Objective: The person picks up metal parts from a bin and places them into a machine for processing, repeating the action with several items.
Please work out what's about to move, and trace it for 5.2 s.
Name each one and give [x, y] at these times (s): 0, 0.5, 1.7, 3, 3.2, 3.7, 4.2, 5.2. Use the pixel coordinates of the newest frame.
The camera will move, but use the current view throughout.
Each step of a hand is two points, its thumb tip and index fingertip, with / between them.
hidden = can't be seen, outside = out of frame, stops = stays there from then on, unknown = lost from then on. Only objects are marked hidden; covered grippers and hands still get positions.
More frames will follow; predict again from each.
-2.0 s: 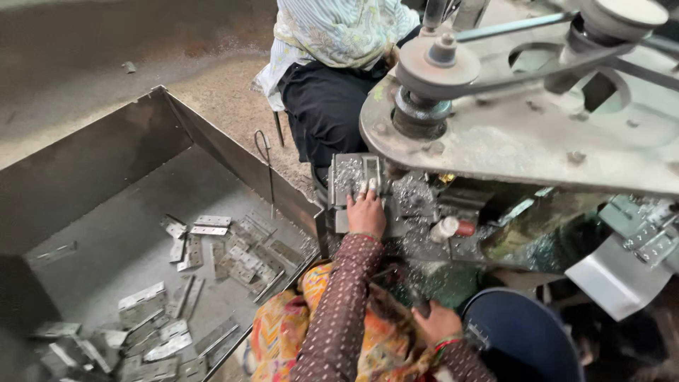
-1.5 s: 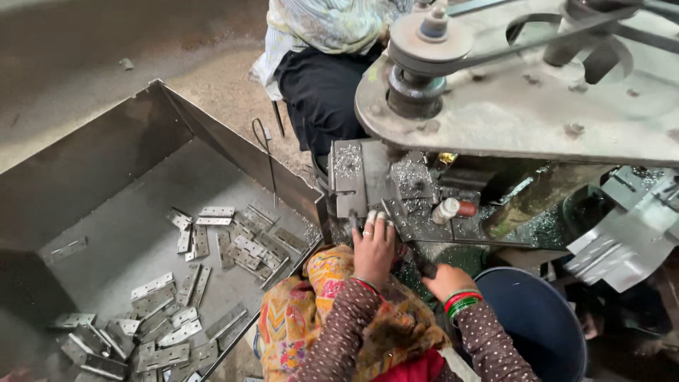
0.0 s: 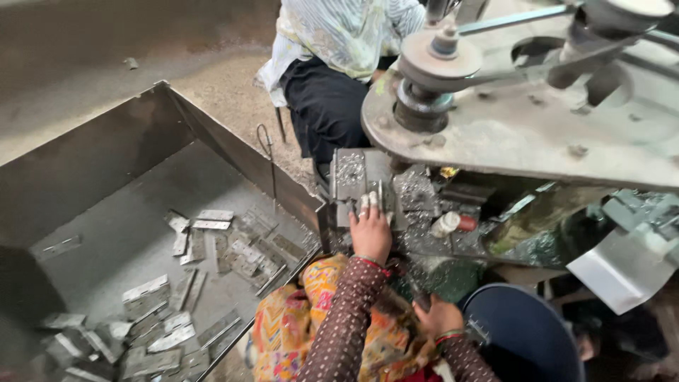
steel hinge: [379, 198] [374, 179] [374, 170] [374, 170] [374, 170] [374, 170] [374, 170] hidden
steel hinge: hidden hidden hidden [325, 239] [358, 215] [379, 215] [377, 196] [375, 173]
machine lever with dark handle: [422, 300] [419, 294] [431, 289] [425, 288] [423, 288] [425, 282] [422, 297] [425, 294]
left hand: [385, 215]/[379, 208] [382, 204]/[378, 201] [361, 215]/[353, 203] [315, 252]/[323, 237] [368, 243]/[374, 229] [385, 244]/[379, 230] [381, 216]/[376, 203] [379, 197]/[376, 190]

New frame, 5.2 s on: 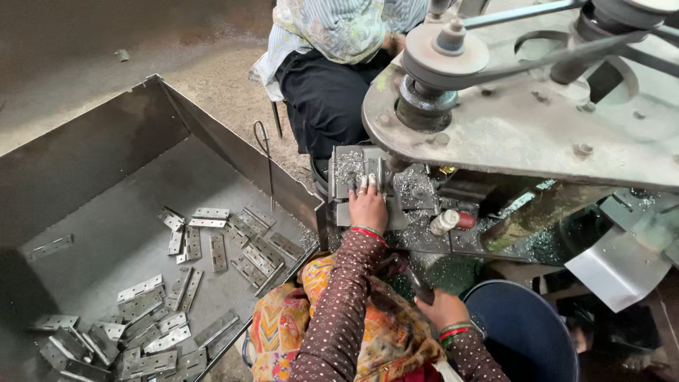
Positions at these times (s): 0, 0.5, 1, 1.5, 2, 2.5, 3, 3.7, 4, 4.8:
steel hinge: [376, 173] [375, 172] [374, 167] [385, 197] [380, 195] [375, 202] [383, 202] [379, 193] [377, 193] [376, 182]
machine lever with dark handle: [424, 294] [422, 288] [424, 285] [425, 281] [425, 282] [426, 281] [427, 287] [424, 287] [422, 270] [422, 297]
left hand: [380, 197]/[377, 190] [380, 199]/[377, 199] [378, 197]/[377, 197] [386, 229]/[384, 219] [396, 218]/[395, 204] [382, 222]/[367, 206] [386, 215]/[378, 208] [382, 213]/[379, 206] [382, 215]/[377, 207] [383, 207]/[379, 200]
right hand: [415, 299]/[436, 300] [415, 294]/[426, 297] [419, 295]/[429, 302] [420, 293]/[434, 290] [419, 291]/[431, 290] [419, 292]/[431, 288] [420, 295]/[434, 296] [417, 290]/[434, 288] [420, 283]/[432, 284] [413, 299]/[426, 298]

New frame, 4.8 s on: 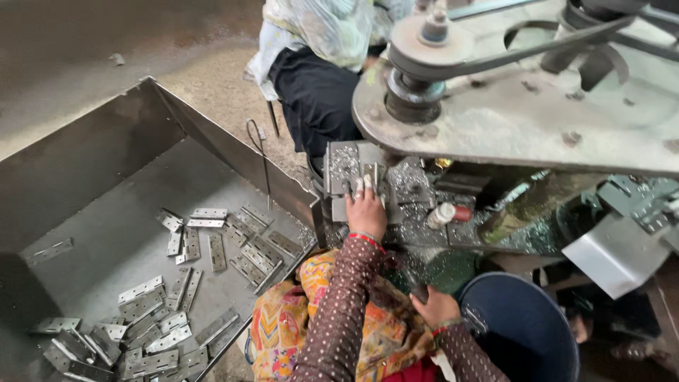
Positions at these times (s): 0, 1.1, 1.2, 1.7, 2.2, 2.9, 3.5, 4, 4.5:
steel hinge: [371, 178] [369, 166] stops
steel hinge: [247, 271] hidden hidden [243, 254] [245, 287] [303, 224] [377, 210] [373, 200] [372, 194]
machine lever with dark handle: [420, 293] [424, 290] [428, 289] [442, 284] [440, 284] [425, 284] [422, 279] [421, 286] [419, 291]
left hand: [379, 204]/[375, 197] [379, 210]/[379, 208] [372, 217]/[371, 214] [253, 269]/[247, 262] [240, 308]/[242, 292] [293, 257]/[294, 238] [385, 236]/[378, 223] [381, 215]/[376, 206] [381, 214]/[376, 210]
right hand: [412, 295]/[425, 294] [415, 293]/[435, 286] [417, 294]/[439, 291] [433, 294]/[444, 292] [432, 294]/[443, 290] [418, 294]/[432, 287] [416, 290]/[427, 287] [415, 293]/[433, 291] [411, 294]/[429, 292]

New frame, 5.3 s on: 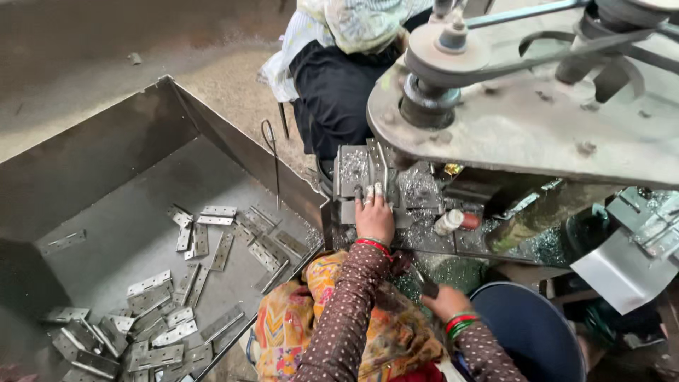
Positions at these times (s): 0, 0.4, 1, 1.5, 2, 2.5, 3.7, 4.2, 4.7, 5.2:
steel hinge: [381, 186] [377, 182] [377, 168] [406, 233] [387, 209] [382, 196] [379, 176] [382, 172] stops
steel hinge: [222, 251] [222, 251] [222, 251] [222, 251] [222, 251] [222, 251] [222, 251] [213, 257] [205, 262] [224, 253]
machine lever with dark handle: [429, 288] [426, 298] [427, 295] [427, 283] [428, 282] [423, 294] [425, 298] [433, 302] [448, 290] [449, 288]
left hand: [388, 207]/[383, 197] [385, 207]/[383, 208] [381, 198]/[382, 197] [401, 249]/[402, 241] [387, 227]/[378, 208] [389, 212]/[380, 204] [384, 211]/[382, 206] [385, 218]/[386, 213] [225, 264]/[211, 254] [223, 259]/[219, 253]
right hand: [422, 297]/[435, 295] [418, 303]/[431, 301] [420, 300]/[430, 299] [421, 293]/[432, 289] [422, 293]/[436, 292] [417, 299]/[431, 308] [414, 303]/[425, 305] [420, 304]/[442, 309] [432, 297]/[445, 293] [436, 298]/[450, 296]

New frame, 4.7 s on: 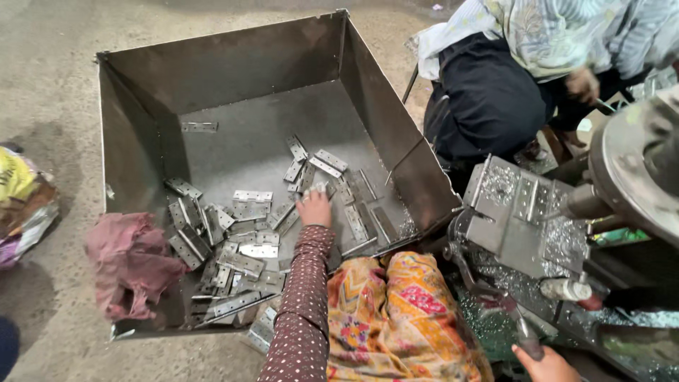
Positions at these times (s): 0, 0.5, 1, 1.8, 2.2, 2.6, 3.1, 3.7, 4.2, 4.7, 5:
steel hinge: [317, 191] [333, 191] [534, 214] [539, 237] [538, 232] [543, 231] [540, 219] [543, 214] [547, 219] [550, 205] [547, 194]
machine lever with dark handle: [530, 346] [535, 345] [518, 341] [518, 332] [516, 334] [497, 343] [506, 340] [511, 335] [499, 348] [498, 343] [514, 324]
left hand: [330, 201]/[322, 186] [327, 195]/[326, 188] [471, 235]/[483, 220] [530, 248]/[514, 236] [524, 246]/[516, 236] [525, 248]/[518, 240] [531, 235]/[521, 224] [523, 247]/[520, 243] [523, 246]/[522, 236] [525, 229]/[521, 222] [519, 231]/[514, 230]
right hand: [510, 342]/[523, 346] [516, 346]/[528, 352] [507, 343]/[525, 350] [508, 338]/[524, 347] [505, 337]/[517, 347] [490, 342]/[507, 349] [498, 338]/[513, 352] [500, 335]/[520, 344] [490, 346]/[505, 358] [491, 342]/[501, 349] [507, 335]/[515, 343]

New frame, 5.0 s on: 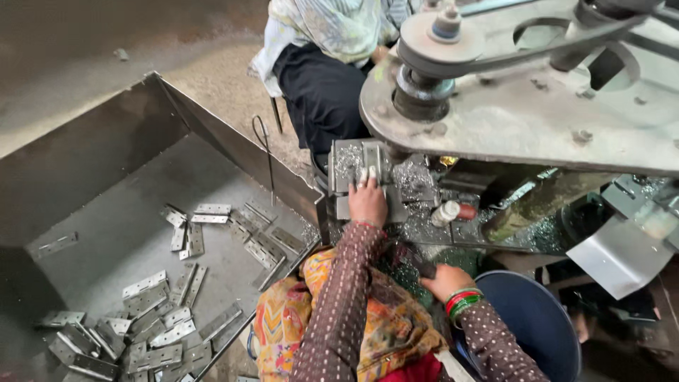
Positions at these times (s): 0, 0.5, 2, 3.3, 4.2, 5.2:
steel hinge: [372, 161] [378, 179] [381, 198] [384, 192] [380, 178] [381, 171]
machine lever with dark handle: [426, 270] [427, 273] [428, 277] [429, 269] [427, 285] [430, 288]
left hand: [381, 197]/[379, 198] [387, 211]/[386, 204] [397, 222]/[392, 202] [390, 211]/[383, 206] [386, 201]/[381, 190] [386, 207]/[383, 204]

